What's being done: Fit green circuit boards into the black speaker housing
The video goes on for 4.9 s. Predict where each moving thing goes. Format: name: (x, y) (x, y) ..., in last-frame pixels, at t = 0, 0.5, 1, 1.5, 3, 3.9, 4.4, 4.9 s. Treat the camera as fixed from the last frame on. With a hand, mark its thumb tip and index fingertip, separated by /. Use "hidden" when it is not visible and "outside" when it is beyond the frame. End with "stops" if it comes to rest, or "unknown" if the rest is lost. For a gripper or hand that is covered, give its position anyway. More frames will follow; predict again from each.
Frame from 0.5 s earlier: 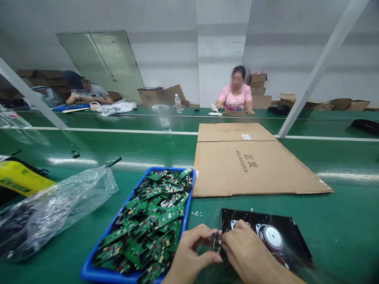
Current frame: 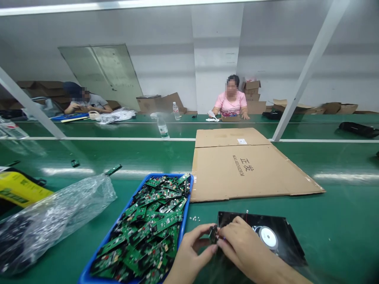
small green circuit board: (213, 234) (224, 230) (235, 227) (238, 231) (240, 236) (236, 238) (236, 239) (237, 235)
right hand: (221, 233)/(221, 241) (272, 232)/(258, 238) (250, 225)/(248, 224) (247, 226)/(246, 234) (249, 231)/(242, 227) (254, 220)/(246, 218) (255, 249)/(254, 254) (251, 236)/(248, 241)

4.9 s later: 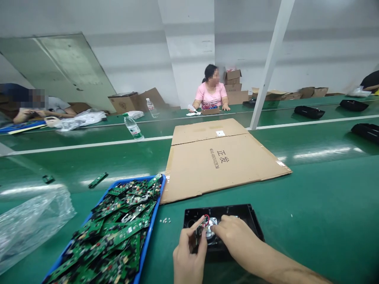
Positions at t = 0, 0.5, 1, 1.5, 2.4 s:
left hand: (205, 230)/(203, 230) (206, 232)/(205, 228) (205, 232)/(205, 231) (206, 234)/(207, 231) (205, 238)/(211, 229)
right hand: (219, 231)/(215, 237) (214, 226)/(217, 235) (215, 229)/(215, 236) (215, 227)/(219, 239) (215, 230)/(207, 227)

